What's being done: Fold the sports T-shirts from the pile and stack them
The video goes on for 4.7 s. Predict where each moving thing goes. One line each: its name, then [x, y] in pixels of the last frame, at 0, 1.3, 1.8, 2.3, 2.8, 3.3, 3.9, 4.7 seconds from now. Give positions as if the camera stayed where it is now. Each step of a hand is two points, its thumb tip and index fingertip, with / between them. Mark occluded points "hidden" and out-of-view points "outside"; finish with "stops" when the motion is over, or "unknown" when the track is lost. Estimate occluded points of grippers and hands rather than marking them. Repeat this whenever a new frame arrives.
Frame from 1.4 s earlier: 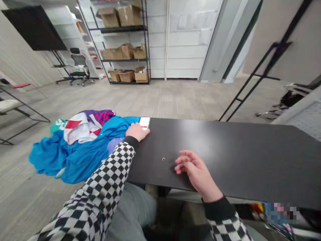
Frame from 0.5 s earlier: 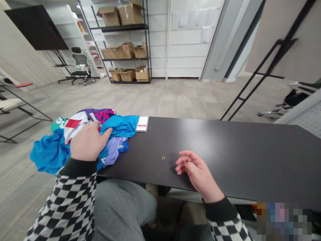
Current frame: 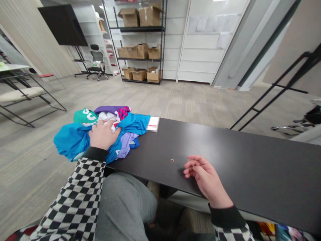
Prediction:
blue marathon T-shirt: [118, 137] [202, 188] [197, 189] [189, 179] [184, 180] [189, 182] [193, 181] [173, 152]
red and white checkered jersey: [108, 121] [187, 151] [152, 143] [141, 136] [140, 137] [107, 135] [117, 153] [117, 153]
green sports T-shirt: [85, 117] [85, 117] [85, 117] [85, 117] [85, 117] [85, 117] [158, 173] [132, 144]
blue jersey with crest: hidden [153, 162] [153, 162] [153, 162] [141, 172] [85, 124] [100, 154] [100, 154]
left hand: [121, 128]/[114, 123] [164, 144]/[164, 125] [95, 121]/[92, 118] [102, 116]/[97, 113] [153, 160]/[159, 151] [95, 115]/[92, 107] [176, 203]/[186, 174] unknown
right hand: [191, 165]/[190, 159] [208, 162]/[211, 151] [196, 165]/[199, 153] [210, 160]/[220, 151] [195, 170]/[197, 165] [201, 164]/[205, 162] [199, 161]/[204, 161] [202, 160]/[202, 163]

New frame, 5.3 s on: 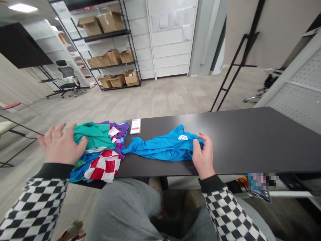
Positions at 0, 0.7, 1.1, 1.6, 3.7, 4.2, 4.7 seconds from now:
blue marathon T-shirt: [166, 146] [172, 147] [172, 149] [174, 148] [172, 148] [170, 149] [171, 151]
green sports T-shirt: [93, 137] [86, 139] stops
white cabinet drawer: [188, 183] [188, 183] [188, 183] [188, 183] [208, 184] [214, 196] [224, 215]
left hand: [90, 136]/[80, 127] [158, 156]/[154, 155] [155, 157]/[151, 158] [155, 158]/[152, 158] [156, 159]/[152, 159] [156, 160]/[152, 160] [153, 159]/[147, 160]
right hand: [196, 140]/[197, 137] [202, 150]/[197, 142] [197, 159]/[196, 144] [251, 195]/[275, 197] [250, 186]/[248, 187] unknown

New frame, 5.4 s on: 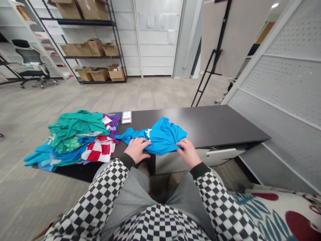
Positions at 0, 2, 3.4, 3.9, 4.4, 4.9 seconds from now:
blue marathon T-shirt: [160, 137] [148, 154] [169, 158] [182, 161] [180, 160] [176, 132]
left hand: [149, 156]/[151, 144] [157, 129]/[168, 132] [152, 129]/[153, 132] [154, 153]/[154, 157] [156, 150]/[160, 151] [156, 110]/[153, 100]
right hand: [176, 148]/[174, 146] [164, 137]/[158, 133] [204, 150]/[209, 145] [226, 152]/[225, 151] [221, 149]/[223, 153] [187, 108]/[194, 98]

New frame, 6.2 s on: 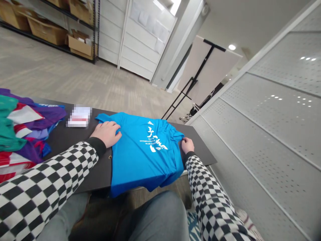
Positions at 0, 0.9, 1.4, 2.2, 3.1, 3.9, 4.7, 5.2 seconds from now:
left hand: [120, 131]/[120, 129] [120, 132]/[119, 128] [119, 132]/[119, 128] [119, 133]/[116, 128] [103, 130]/[102, 131] [108, 135]/[110, 124] [104, 129]/[106, 125] [107, 118]/[107, 115]
right hand: [184, 139]/[183, 136] [187, 142]/[189, 138] unknown

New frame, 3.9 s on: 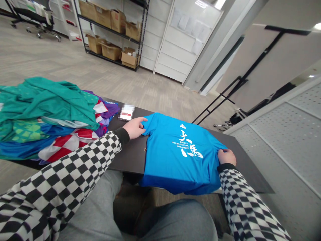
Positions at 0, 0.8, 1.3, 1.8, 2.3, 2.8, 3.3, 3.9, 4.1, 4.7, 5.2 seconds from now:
left hand: [145, 131]/[147, 121] [142, 124]/[144, 122] [146, 116]/[145, 113] unknown
right hand: [221, 151]/[222, 150] [221, 151]/[222, 151] [221, 151]/[222, 150] [221, 151]/[222, 151] [221, 151]/[222, 151] [221, 152]/[221, 150] [223, 153]/[223, 151] [220, 152]/[221, 151] [220, 152]/[220, 150] [222, 161]/[220, 157] [225, 176]/[220, 172]

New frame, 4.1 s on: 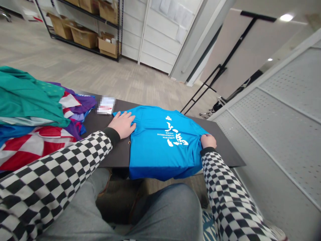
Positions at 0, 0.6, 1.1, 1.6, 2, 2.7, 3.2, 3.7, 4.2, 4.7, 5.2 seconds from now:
blue marathon T-shirt: [163, 141] [162, 141] [161, 143] [162, 143] [163, 143] [164, 144] [165, 145] [167, 144] [164, 143] [155, 147] [158, 146]
left hand: [136, 124]/[136, 117] [150, 143]/[152, 135] [149, 146]/[152, 141] [145, 145]/[145, 141] [138, 137]/[139, 133] [134, 124]/[134, 124] [144, 132]/[146, 132] [141, 131]/[144, 133] [136, 127]/[140, 128] stops
right hand: [204, 137]/[204, 135] [205, 145]/[203, 142] [208, 158]/[203, 155] [202, 154]/[199, 148] [205, 148]/[202, 143] [214, 140]/[214, 139] [213, 136]/[213, 134] [209, 135]/[208, 137] [201, 113]/[201, 112] [154, 114]/[157, 113] [181, 119]/[181, 119]

